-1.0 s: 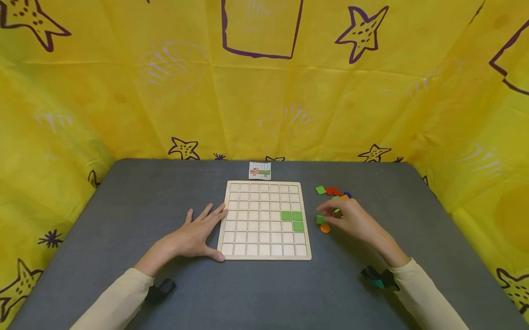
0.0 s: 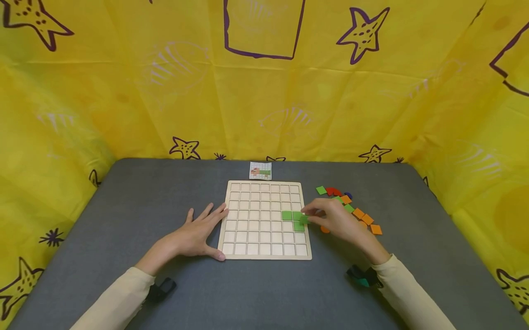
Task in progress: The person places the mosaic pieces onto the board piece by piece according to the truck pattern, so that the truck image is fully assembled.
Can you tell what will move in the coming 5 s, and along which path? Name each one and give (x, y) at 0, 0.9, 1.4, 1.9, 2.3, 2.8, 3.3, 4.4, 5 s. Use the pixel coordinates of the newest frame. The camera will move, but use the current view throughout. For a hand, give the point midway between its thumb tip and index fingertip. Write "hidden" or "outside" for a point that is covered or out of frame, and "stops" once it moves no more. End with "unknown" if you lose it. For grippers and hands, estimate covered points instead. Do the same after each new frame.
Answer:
green square tile: (303, 219) (291, 222) (288, 223) stops
right hand: (302, 219) (287, 221) (283, 221) (283, 223) (282, 224) (283, 224) (307, 211) (338, 210) (335, 214)

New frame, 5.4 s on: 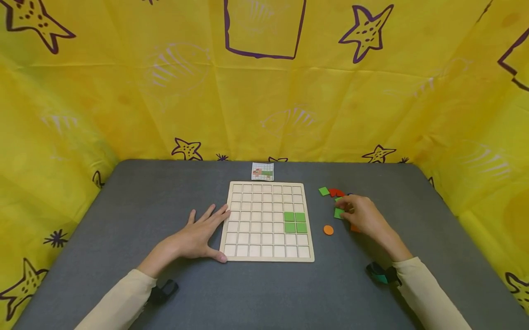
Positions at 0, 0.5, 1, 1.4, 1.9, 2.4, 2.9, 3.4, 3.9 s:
green square tile: (339, 214) (330, 212) (316, 206) (309, 208) (297, 208) (288, 213) (283, 214) (278, 216) (278, 217)
right hand: (337, 213) (328, 209) (314, 204) (306, 204) (295, 204) (285, 210) (279, 212) (273, 214) (273, 216)

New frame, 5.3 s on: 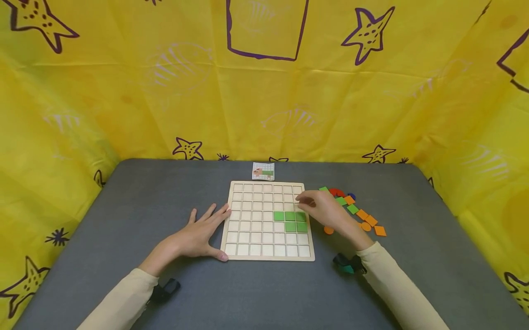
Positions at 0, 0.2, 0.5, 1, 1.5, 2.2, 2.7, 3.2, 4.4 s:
green square tile: (353, 209) (353, 209) hidden hidden hidden (353, 208) (350, 209) (342, 211) (319, 213)
right hand: (294, 205) (298, 204) (308, 205) (321, 205) (336, 205) (348, 208) (346, 206) (339, 205) (315, 208)

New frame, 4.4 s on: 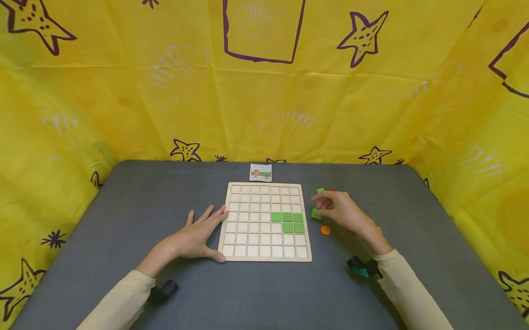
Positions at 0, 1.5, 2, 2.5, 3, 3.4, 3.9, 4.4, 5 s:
green square tile: (316, 214) (287, 220) (285, 219) (284, 219) (277, 217) (272, 217) (265, 216) stops
right hand: (312, 208) (281, 215) (279, 215) (278, 215) (271, 214) (264, 213) (258, 212) (257, 215) (258, 217)

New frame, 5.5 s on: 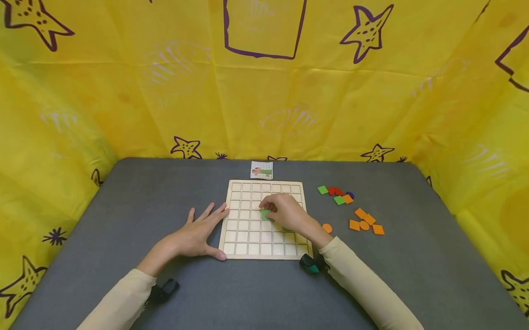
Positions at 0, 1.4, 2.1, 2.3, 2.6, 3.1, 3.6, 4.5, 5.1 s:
right hand: (259, 215) (271, 208) (289, 205) (295, 203) (305, 201) (319, 200) (328, 200) (335, 204) (332, 200)

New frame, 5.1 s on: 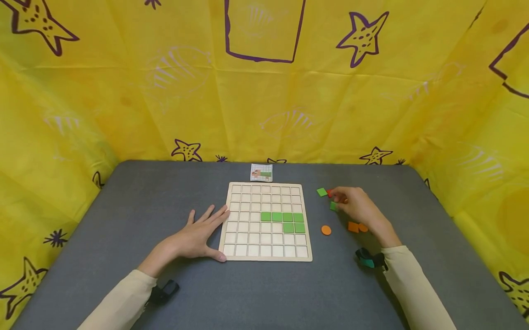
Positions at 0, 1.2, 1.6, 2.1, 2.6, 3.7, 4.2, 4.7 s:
green square tile: (334, 205) (308, 201) (297, 205) (284, 216) (276, 222) (276, 227) stops
right hand: (331, 202) (304, 197) (293, 202) (279, 213) (273, 220) (270, 223) stops

